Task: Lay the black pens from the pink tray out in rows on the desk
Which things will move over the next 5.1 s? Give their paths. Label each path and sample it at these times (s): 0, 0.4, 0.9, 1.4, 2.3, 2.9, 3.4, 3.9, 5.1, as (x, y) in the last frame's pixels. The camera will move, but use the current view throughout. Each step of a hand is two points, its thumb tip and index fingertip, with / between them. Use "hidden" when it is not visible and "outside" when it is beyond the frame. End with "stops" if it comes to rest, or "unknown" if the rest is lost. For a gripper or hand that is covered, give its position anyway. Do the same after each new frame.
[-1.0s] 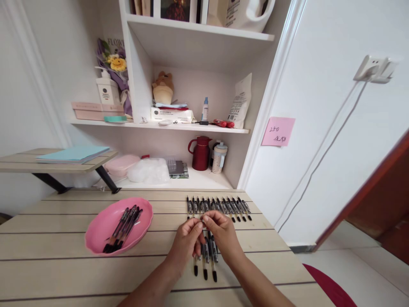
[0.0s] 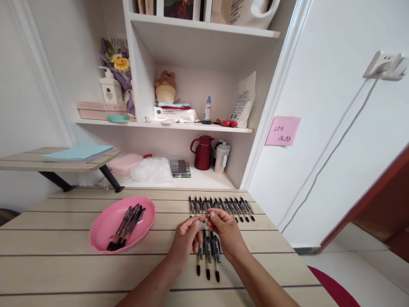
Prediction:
black pen: (199, 235) (199, 236) (199, 237) (197, 238) (197, 240) (197, 241) (197, 243) (197, 243) (194, 248)
left hand: (199, 221)/(204, 221) (203, 224)/(206, 229) (202, 228)/(205, 234) (202, 228)/(204, 237) (201, 231)/(202, 243) (201, 230)/(202, 243) (201, 233)/(205, 242) (201, 233)/(204, 243) (201, 241)/(205, 243)
right hand: (211, 213)/(208, 212) (209, 214)/(206, 213) (207, 217)/(203, 218) (203, 222)/(202, 224) (202, 228)/(201, 227) (202, 230)/(204, 228) (203, 231)/(208, 233) (202, 231)/(205, 230) (203, 229)/(207, 229)

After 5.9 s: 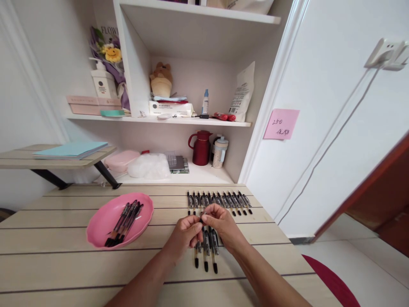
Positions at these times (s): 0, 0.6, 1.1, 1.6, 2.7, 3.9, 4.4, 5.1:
black pen: (195, 235) (195, 235) (196, 236) (196, 235) (194, 231) (199, 228) (157, 199) (140, 211)
clear pen cap with black clip: hidden hidden hidden (222, 239) (221, 225) (208, 212) (167, 189) hidden
left hand: (202, 224)/(204, 228) (204, 225)/(205, 229) (204, 224)/(204, 229) (204, 224)/(205, 229) (200, 223)/(205, 220) (203, 228)/(205, 216) (160, 203)/(163, 201) (151, 197)/(148, 200)
right hand: (204, 217)/(206, 215) (204, 216)/(207, 216) (205, 217)/(205, 215) (206, 215)/(205, 217) (224, 232)/(220, 223) (205, 213)/(206, 212) (208, 212)/(208, 213) (220, 230)/(224, 239)

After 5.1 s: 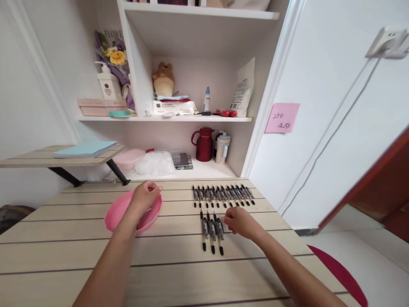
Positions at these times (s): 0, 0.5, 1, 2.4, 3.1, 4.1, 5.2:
black pen: (151, 202) (140, 210) (140, 210) (140, 210) (140, 210) (140, 210) hidden
black pen: (203, 231) (203, 231) (206, 231) (205, 205) stops
left hand: (161, 189)/(158, 192) (207, 220)/(202, 223) (212, 229)/(212, 232) (207, 207)/(208, 207) (201, 207)/(205, 205) (203, 206)/(207, 200) (205, 206)/(207, 202)
right hand: (225, 218)/(228, 225) (226, 233)/(228, 238) (232, 239)/(229, 237) (214, 187)/(216, 190) (207, 190)/(205, 191) (209, 189)/(206, 191) (206, 192)/(207, 193)

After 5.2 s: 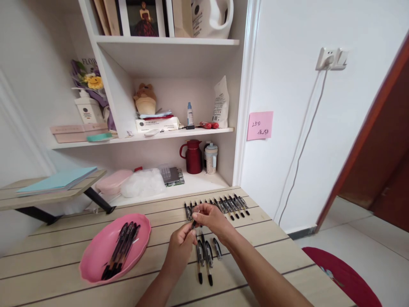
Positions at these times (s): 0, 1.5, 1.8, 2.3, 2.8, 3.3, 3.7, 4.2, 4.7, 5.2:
black pen: (190, 231) (190, 233) (188, 229) (187, 212) (188, 214) (155, 214) (126, 244) (129, 242) stops
black pen: (207, 260) (207, 260) (207, 260) (207, 260) (207, 260) (207, 260) (207, 260) (207, 260) (206, 257) (191, 248)
clear pen cap with black clip: (217, 247) (209, 204) (198, 205) (194, 199) (194, 201) (167, 207) hidden hidden hidden hidden
left hand: (196, 231)/(199, 224) (195, 229)/(198, 228) (192, 228)/(195, 228) (192, 213)/(192, 214) (191, 215)/(194, 215) (157, 218)/(158, 217) (123, 235)/(123, 237) (202, 258)/(201, 261) (215, 276)/(211, 281) (197, 256)/(194, 266)
right hand: (194, 215)/(197, 215) (208, 207)/(207, 203) (198, 202)/(200, 197) (193, 199)/(194, 199) (191, 202)/(192, 204) (202, 215)/(206, 220) (202, 217)/(206, 223) (209, 224)/(210, 230) (211, 233)/(211, 238) (212, 230)/(213, 235)

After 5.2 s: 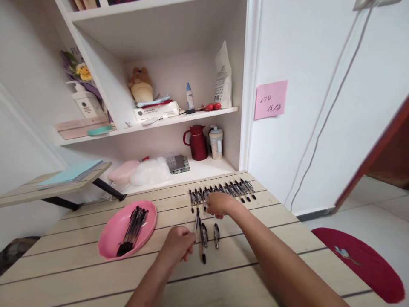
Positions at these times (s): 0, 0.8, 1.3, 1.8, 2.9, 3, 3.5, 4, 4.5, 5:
black pen: (195, 230) (184, 220) (188, 225) (190, 222) (190, 219) (190, 216) stops
left hand: (198, 238)/(195, 247) (185, 235)/(188, 223) (189, 228)/(193, 235) (190, 227)/(193, 235) (191, 224)/(194, 230) (192, 221)/(195, 226) (196, 219)/(198, 220) (195, 220)/(197, 221) stops
right hand: (214, 214)/(215, 219) (216, 246)/(216, 251) (207, 208)/(204, 206) (207, 204)/(201, 204) (196, 201)/(195, 192) (196, 198)/(195, 193) (198, 197)/(198, 196) (198, 199)/(200, 198) stops

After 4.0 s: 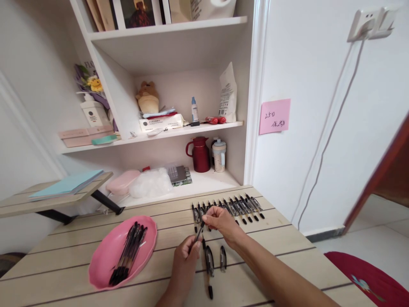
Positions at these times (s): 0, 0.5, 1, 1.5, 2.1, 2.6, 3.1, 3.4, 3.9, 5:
black pen: (208, 269) (208, 269) (208, 269) (208, 269) (208, 269) (208, 269) (208, 269) (208, 269) (208, 269) (197, 258)
black pen: (197, 236) (197, 236) (195, 236) (193, 237) (196, 239) (196, 238) (192, 234) (136, 231) (132, 246) (130, 249)
clear pen cap with black clip: (223, 258) (223, 258) (223, 258) (218, 235) (211, 208) (205, 219) (200, 218) (147, 217) hidden hidden
left hand: (201, 242)/(203, 243) (201, 243)/(202, 241) (198, 243)/(200, 240) (196, 243)/(199, 242) (199, 245)/(202, 246) (198, 246)/(202, 246) (192, 240)/(197, 236) (135, 234)/(139, 237) (139, 237)/(136, 246) (197, 269)/(196, 250)
right hand: (205, 218)/(207, 216) (204, 218)/(206, 217) (204, 219)/(205, 219) (228, 258)/(218, 239) (211, 207)/(212, 203) (201, 221)/(204, 220) (202, 220)/(203, 214) (204, 218)/(204, 220) (206, 233)/(205, 237) (207, 271)/(208, 266)

